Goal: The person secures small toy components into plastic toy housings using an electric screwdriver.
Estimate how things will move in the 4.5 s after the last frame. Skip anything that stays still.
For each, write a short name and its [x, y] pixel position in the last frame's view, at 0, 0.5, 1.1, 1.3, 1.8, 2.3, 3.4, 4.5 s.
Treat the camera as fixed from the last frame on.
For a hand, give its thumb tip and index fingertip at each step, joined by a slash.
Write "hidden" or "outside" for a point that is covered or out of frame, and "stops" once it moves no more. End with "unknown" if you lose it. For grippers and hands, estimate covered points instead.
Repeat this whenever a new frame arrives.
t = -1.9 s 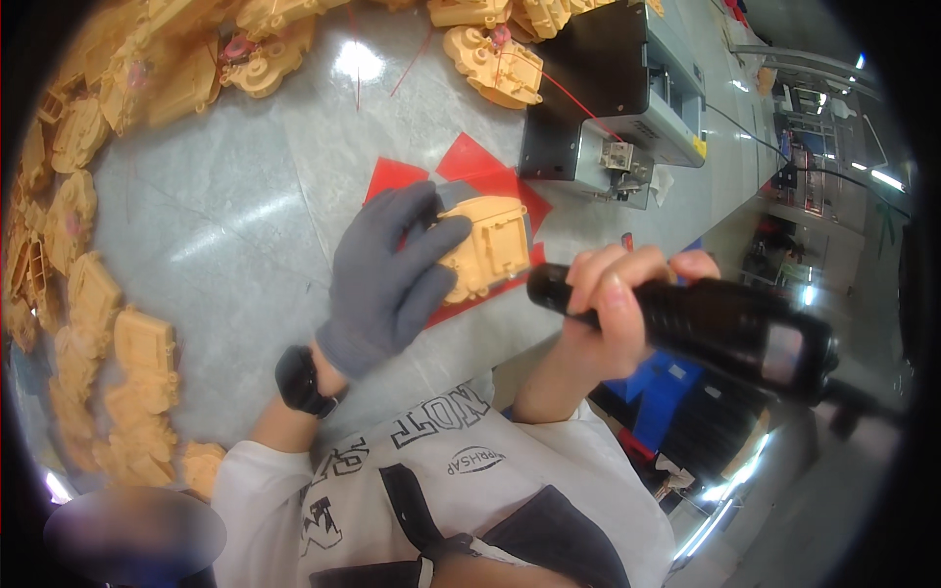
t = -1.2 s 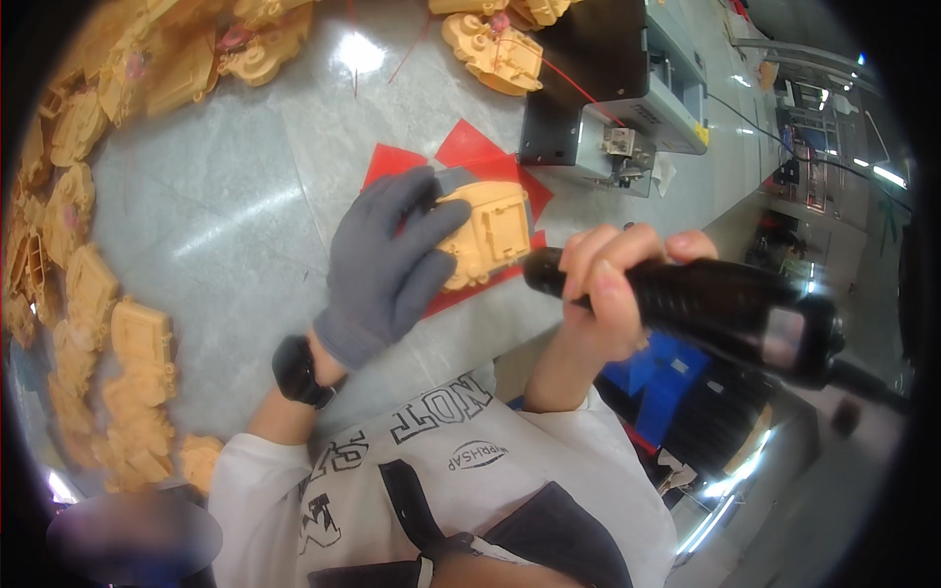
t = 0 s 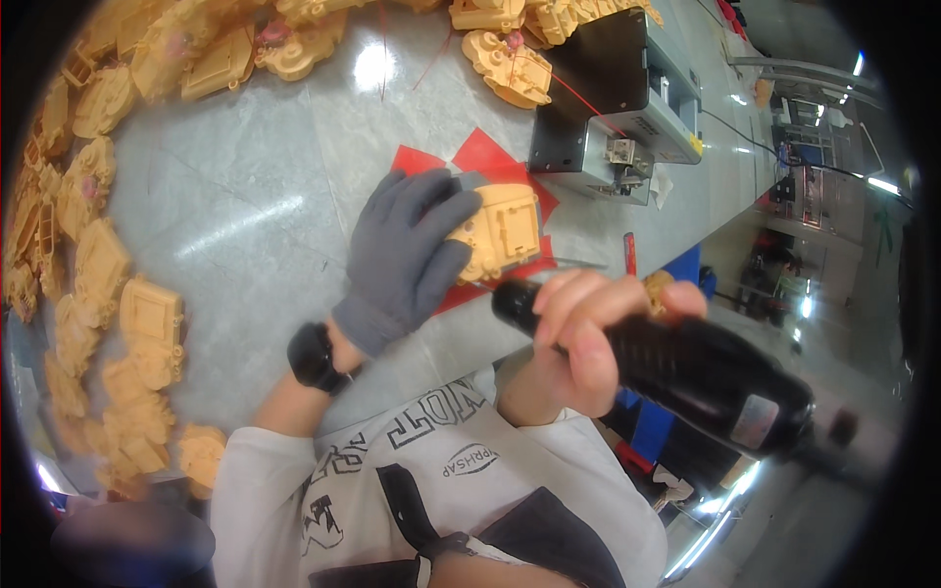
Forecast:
black electric screwdriver: [665, 363] [644, 348] [761, 278] [745, 181] [715, 268] [684, 202] [684, 293] [666, 303]
yellow plastic toy housing: [493, 231] [492, 231] [488, 231] [487, 230] [483, 230] [485, 234] [501, 227] [114, 321]
left hand: [462, 246]/[468, 197] [454, 250]/[466, 196] [450, 246]/[462, 198] [449, 246]/[461, 199] [454, 246]/[451, 180] [453, 249]/[452, 182] [486, 239]/[463, 172] [111, 360]/[59, 329]
right hand: [579, 334]/[688, 278] [514, 309]/[622, 269] [748, 231]/[786, 230] [707, 148]/[737, 146] [626, 218]/[714, 153] [566, 155]/[648, 116] [694, 275]/[711, 254] [665, 285]/[680, 264]

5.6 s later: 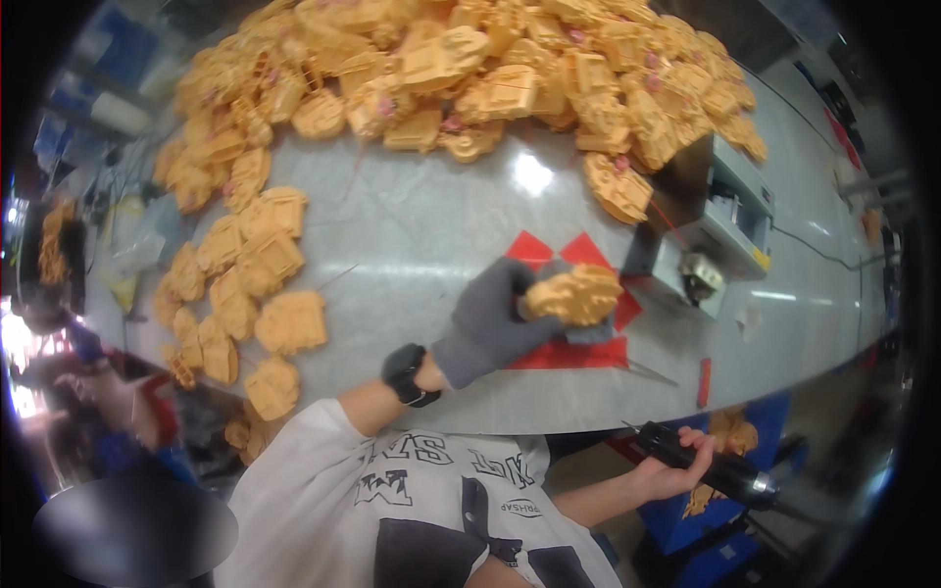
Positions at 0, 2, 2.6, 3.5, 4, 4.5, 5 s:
black electric screwdriver: [709, 465] [795, 346] [789, 348] [776, 332] [658, 246] [687, 243] [644, 219]
yellow plastic toy housing: [572, 295] [561, 312] stops
left hand: [546, 318]/[519, 270] [491, 303]/[504, 284] [576, 323]/[589, 259] unknown
right hand: [712, 444]/[702, 445] [786, 301]/[821, 302] [781, 303]/[823, 300] [743, 284]/[783, 269] [552, 219]/[628, 180] [600, 212]/[654, 189] [568, 257]/[589, 211]

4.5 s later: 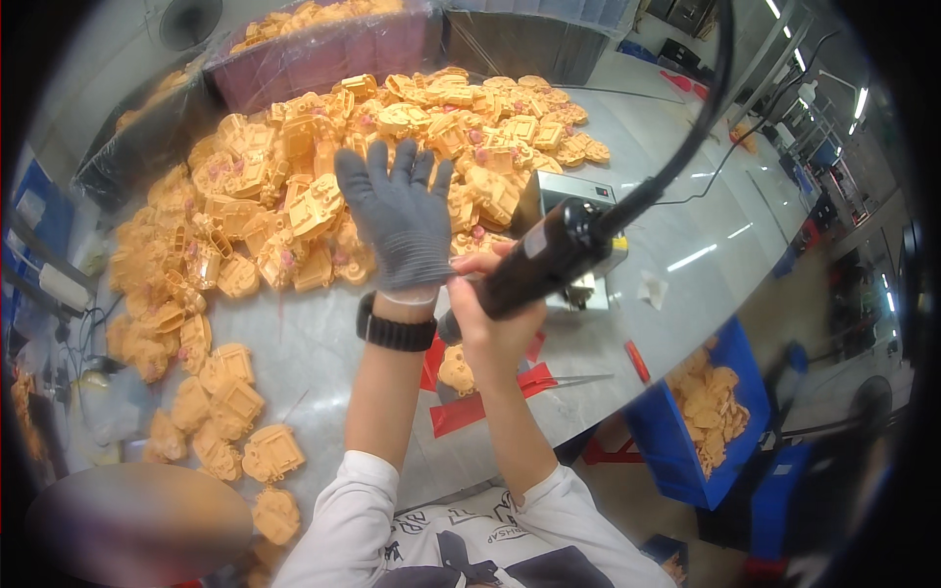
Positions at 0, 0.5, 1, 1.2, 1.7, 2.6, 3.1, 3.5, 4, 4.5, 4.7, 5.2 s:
black electric screwdriver: [526, 270] [490, 270] [468, 281] [497, 283] [515, 274] [621, 321] [589, 346] [574, 351] [577, 351] [574, 357] [561, 358] [567, 336]
left hand: [337, 155]/[385, 138] [387, 127]/[425, 123] [417, 128]/[445, 135] [478, 163]/[459, 196] [462, 225]/[450, 228] [448, 365]/[421, 349] [459, 372]/[451, 329] [457, 369]/[450, 330] [461, 373]/[450, 332] [463, 375]/[455, 334] [462, 371]/[451, 332] [458, 367]/[453, 330]
right hand: [455, 281]/[487, 247] [448, 321]/[450, 283] [438, 339]/[434, 300] [454, 327]/[458, 292] [445, 301]/[460, 281] [567, 317]/[611, 259] [551, 341]/[607, 286] [541, 343]/[597, 292] [553, 348]/[613, 292] [551, 355]/[607, 303] [538, 355]/[593, 305] [533, 340]/[580, 295]

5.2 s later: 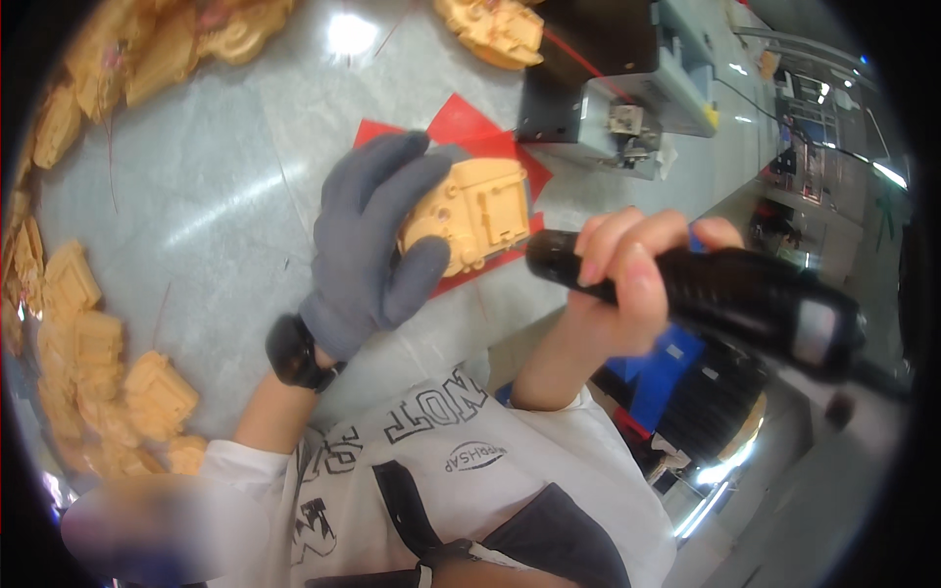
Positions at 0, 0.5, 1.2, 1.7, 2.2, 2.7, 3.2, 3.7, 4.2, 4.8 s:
black electric screwdriver: [698, 290] [757, 174] [650, 405] [646, 378] [771, 213] [738, 332] [712, 222] [706, 196] [702, 210] [657, 545]
yellow plastic toy housing: [468, 215] [464, 215] [465, 221] [464, 216] [477, 220] [463, 216] [459, 222] [459, 219] [456, 218] [480, 243]
left hand: [442, 240]/[433, 162] [396, 244]/[412, 190] [417, 246]/[422, 192] [406, 245]/[414, 187] [415, 235]/[426, 187] [427, 241]/[415, 170] [429, 240]/[415, 171] [427, 246]/[415, 168] [433, 248]/[405, 160] [445, 231]/[432, 166]
right hand: [636, 264]/[726, 223] [733, 147]/[768, 143] [554, 367]/[708, 326] [521, 326]/[650, 286] [755, 168]/[794, 173] [683, 278]/[782, 206] [593, 155]/[688, 80] [558, 138]/[682, 77] [503, 148]/[637, 80] [715, 525]/[781, 473]

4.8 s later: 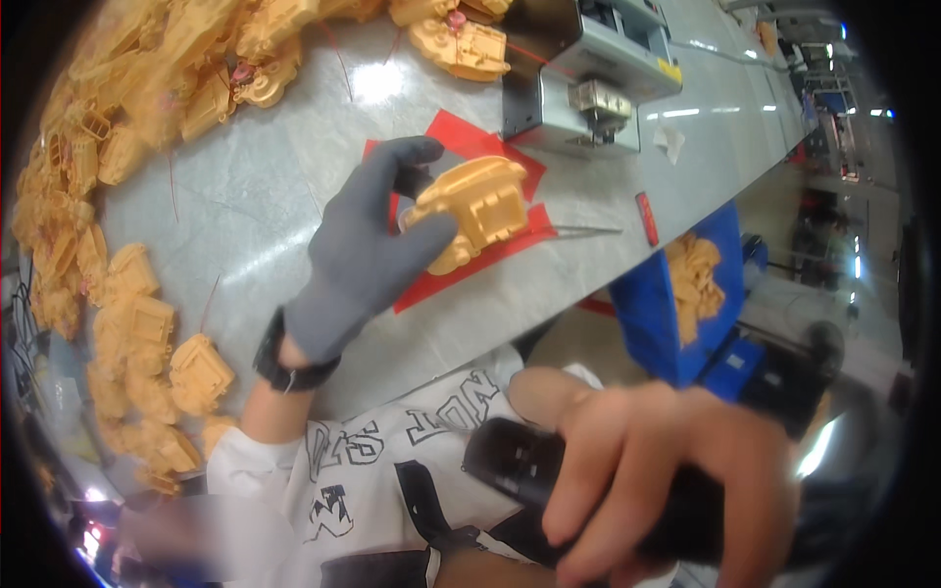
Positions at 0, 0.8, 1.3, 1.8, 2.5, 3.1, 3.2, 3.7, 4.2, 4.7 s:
black electric screwdriver: [647, 500] [615, 502] [729, 483] [711, 435] [675, 464] [723, 434] [721, 426] [717, 370] [713, 360] [707, 345]
yellow plastic toy housing: [466, 212] [122, 366] stops
yellow plastic toy housing: hidden hidden hidden [371, 239] [482, 180] [457, 140] [469, 132] [425, 202] [433, 197] [445, 205]
left hand: [434, 205]/[420, 155] [96, 393]/[57, 404] [50, 315]/[33, 321] [351, 277]/[346, 203] [467, 221]/[413, 104] [488, 127]/[487, 86] [485, 119]/[472, 80] [423, 228]/[356, 153] [413, 224]/[365, 176] [423, 257]/[377, 192]
right hand: [733, 472]/[815, 380] [614, 572]/[661, 560] outside [730, 527]/[715, 510] [711, 534]/[729, 513] [728, 486]/[728, 473] [726, 476]/[724, 466] [692, 430]/[734, 390] [686, 420]/[740, 364] [689, 402]/[731, 343]

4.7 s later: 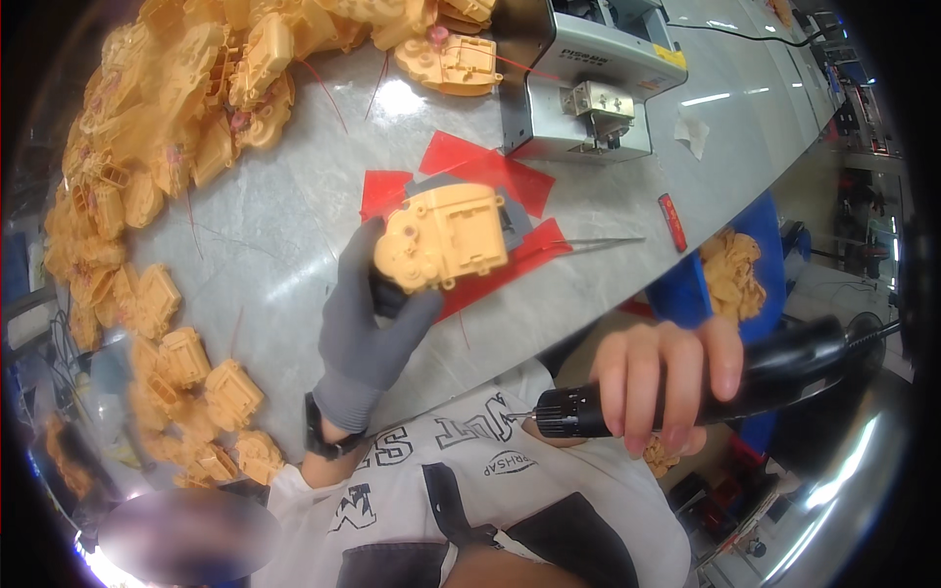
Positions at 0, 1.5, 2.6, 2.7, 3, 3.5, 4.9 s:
black electric screwdriver: [698, 387] [670, 305] [625, 240] [625, 242] [632, 269] [687, 305] [793, 261]
yellow plastic toy housing: [443, 237] [486, 228] [501, 203] [500, 204] [440, 251] [455, 258] [477, 227]
left hand: [424, 289]/[376, 229] [456, 264]/[448, 207] [449, 233]/[411, 155] [447, 238]/[402, 156] [457, 305]/[416, 206] [413, 263]/[432, 202] [496, 239]/[491, 162]
right hand: [674, 448]/[726, 386] [613, 329]/[648, 246] [541, 244]/[586, 199] [541, 244]/[585, 200] [540, 276]/[591, 217] [637, 301]/[679, 243] [780, 212]/[813, 193]

